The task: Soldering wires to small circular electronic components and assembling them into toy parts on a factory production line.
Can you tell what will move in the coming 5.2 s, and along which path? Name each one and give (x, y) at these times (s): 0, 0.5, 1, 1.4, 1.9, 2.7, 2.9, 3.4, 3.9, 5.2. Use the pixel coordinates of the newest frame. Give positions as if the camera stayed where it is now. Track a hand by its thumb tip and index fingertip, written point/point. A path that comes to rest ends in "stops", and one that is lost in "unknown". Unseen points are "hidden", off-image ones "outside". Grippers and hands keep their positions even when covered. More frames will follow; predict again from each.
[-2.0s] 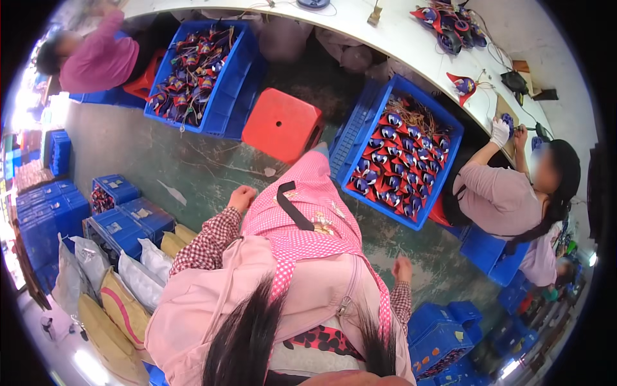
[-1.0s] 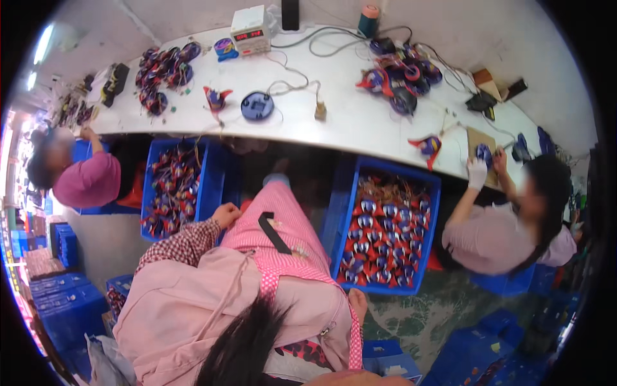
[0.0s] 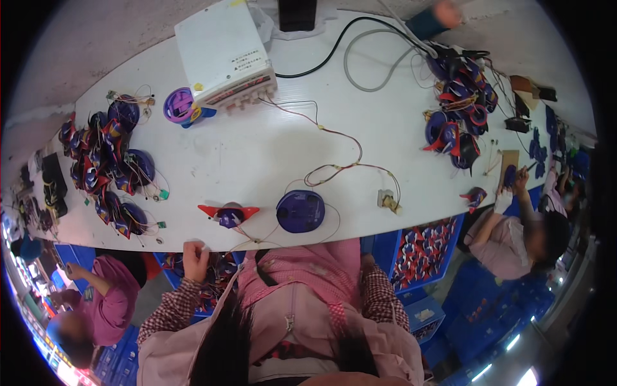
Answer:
round purple toy base: (300, 210) (300, 210) (300, 210) (300, 210) (300, 193) (320, 196) (321, 195) (321, 198) (314, 215) (315, 219)
wired battery test probe: (389, 201) (389, 201) (389, 201) (389, 201) (390, 192) (326, 211) (324, 213) (323, 218) (324, 211) (319, 223)
wire harness with small circuit boards: (255, 239) (255, 239) (255, 239) (255, 239) hidden hidden hidden hidden hidden (255, 213)
left hand: (208, 251)/(201, 249) (200, 257)/(188, 250) (200, 252)/(190, 247) (217, 248)/(211, 249) (285, 198)/(272, 189) (310, 180)/(304, 174) (311, 181)/(306, 174) (313, 182)/(308, 174) (297, 220)/(291, 210) (229, 250)/(219, 244)
right hand: (355, 260)/(359, 263) (342, 222)/(343, 223) (351, 214)/(350, 213) (367, 222)/(366, 220) (397, 188)/(405, 175) (322, 210)/(328, 202) (321, 210)/(327, 205) (319, 216)/(325, 214) (314, 213)/(322, 210) (249, 219)/(258, 212)

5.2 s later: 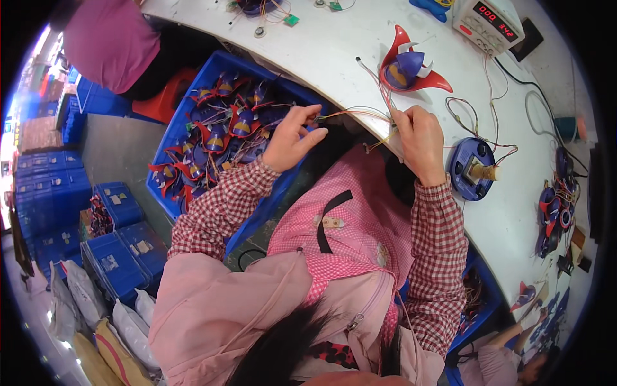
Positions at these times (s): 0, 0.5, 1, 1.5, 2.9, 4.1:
wire harness with small circuit boards: (390, 124) (396, 124) (405, 124) (417, 122) (413, 126) (408, 126)
left hand: (320, 127)/(316, 111) (318, 135)/(322, 134) (337, 150)/(342, 144) (355, 160)/(357, 153) (364, 168)/(359, 169) (361, 170)/(356, 171)
right hand: (397, 113)/(406, 121) (340, 204)/(353, 186) (359, 162)/(357, 158) (368, 191)/(361, 190) (366, 184)/(372, 180) (365, 184)/(370, 180)

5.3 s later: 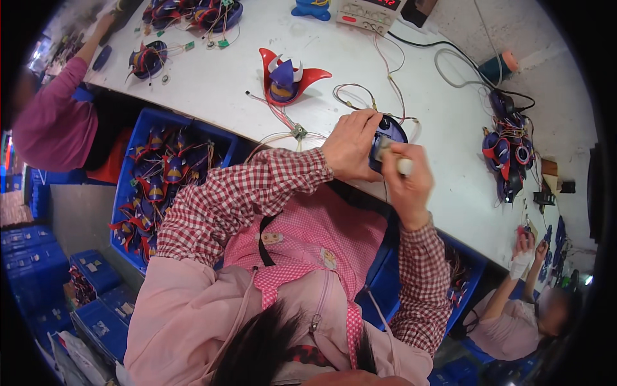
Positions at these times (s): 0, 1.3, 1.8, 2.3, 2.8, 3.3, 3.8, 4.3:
purple toy head with red collar: (284, 78) (299, 76) (382, 136) (205, 86) (161, 58) (148, 44) (151, 37) (160, 34)
round purple toy base: (385, 145) (365, 152) (388, 160) (245, 100) (169, 72) (159, 49) (162, 44) (180, 42)
wired battery test probe: (394, 157) (447, 160) stops
wire harness with small circuit boards: (299, 131) (336, 119) hidden hidden hidden hidden hidden hidden
left hand: (378, 171)/(378, 112) (315, 94)/(303, 73) (383, 161)/(372, 118) (255, 108)/(248, 60) (168, 65)/(170, 55) (153, 44)/(147, 38) (157, 47)/(147, 42) (300, 90)/(309, 68)
right hand: (393, 149)/(397, 146) (345, 119)/(349, 118) (401, 140)/(411, 129) (325, 93)/(337, 71) (305, 121)/(308, 113) (285, 124)/(296, 115) (284, 120)/(296, 113) (286, 127)/(296, 125)

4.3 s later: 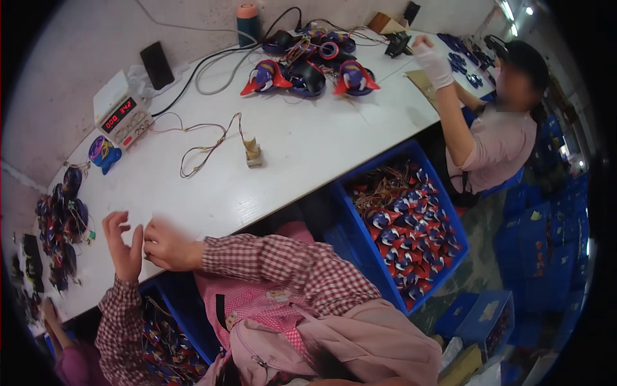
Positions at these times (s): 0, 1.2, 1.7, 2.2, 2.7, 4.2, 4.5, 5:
wired battery test probe: (253, 152) (253, 152) (253, 152) (253, 152) (253, 152) (253, 152) (256, 151) (208, 189)
purple toy head with red collar: (265, 76) (270, 76) (244, 92) (206, 83) hidden (147, 196) (141, 199) (135, 202)
round purple toy base: hidden (275, 81) (275, 81) (271, 113) (307, 48) (238, 189) stops
wire harness with small circuit boards: hidden hidden hidden (238, 79) (148, 68) (144, 239) stops
left hand: (137, 226)/(126, 211) (282, 88)/(264, 68) (246, 110)/(242, 82) (219, 92)/(213, 76) (104, 57)/(111, 41) (144, 203)/(156, 190) (148, 200)/(151, 184) (212, 187)/(206, 181)
right hand: (152, 254)/(154, 247) (299, 160)/(304, 161) (298, 135)/(300, 130) (279, 93)/(286, 93) (323, 42)/(321, 50) (249, 177)/(253, 174) (269, 137)/(275, 126) (221, 184)/(220, 174)

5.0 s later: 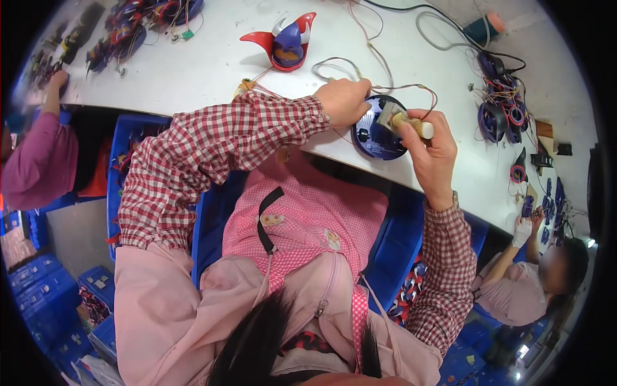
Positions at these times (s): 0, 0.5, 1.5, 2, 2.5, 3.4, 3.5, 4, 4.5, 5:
wired battery test probe: (403, 122) (386, 132) (386, 122) stops
left hand: (368, 106)/(362, 93) (362, 98)/(364, 91) (234, 115)/(231, 98) (254, 85)/(253, 75) (230, 117)/(222, 89) (263, 162)/(266, 162) (265, 160)/(267, 161) (269, 156)/(268, 161) (275, 158)/(272, 165) (275, 156)/(271, 165)
right hand: (405, 125)/(411, 115) (381, 134)/(390, 125) (313, 143)/(318, 132) (292, 170)/(299, 152) (275, 155)/(275, 145) (282, 153)/(280, 146) (278, 155)/(277, 148) (284, 166)/(288, 155) stops

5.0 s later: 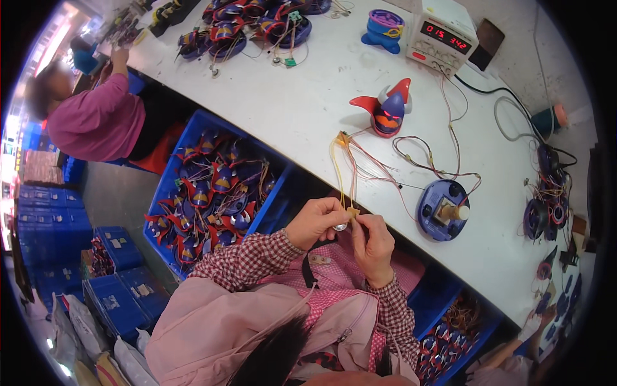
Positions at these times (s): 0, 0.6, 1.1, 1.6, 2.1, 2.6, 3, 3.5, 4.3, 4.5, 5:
wired battery test probe: (451, 211) (451, 211) (451, 211) (451, 211) (450, 211) (473, 223) (494, 229) stops
purple toy head with red collar: (388, 111) (388, 111) (388, 111) (388, 111) (388, 111) (388, 111) (388, 111) (398, 107) (446, 204) (453, 214) (269, 159)
round purple toy base: (443, 209) (443, 209) (443, 209) (443, 209) (443, 212) (446, 209) (443, 217) (443, 217) (442, 222) (452, 227) (312, 175)
wire harness with small circuit boards: (342, 139) (343, 140) (345, 142) (342, 140) (345, 143) (345, 143) (348, 145) (352, 147) hidden hidden hidden
left hand: (348, 214)/(342, 220) (342, 216)/(338, 221) (341, 216)/(336, 222) (339, 214)/(336, 209) (424, 243)/(439, 186) (436, 234)/(451, 176) (387, 196)/(383, 167) (400, 130)/(388, 97) (441, 220)/(438, 205) (446, 228)/(441, 193) (295, 167)/(304, 122)
right hand: (356, 224)/(360, 219) (354, 226)/(357, 221) (353, 228)/(356, 223) (352, 233)/(360, 225) (444, 213)/(466, 197) (475, 217)/(479, 215) (504, 222)/(504, 222) (352, 149)/(359, 133) (466, 200)/(472, 198) (473, 214)/(479, 207) (403, 216)/(411, 189)

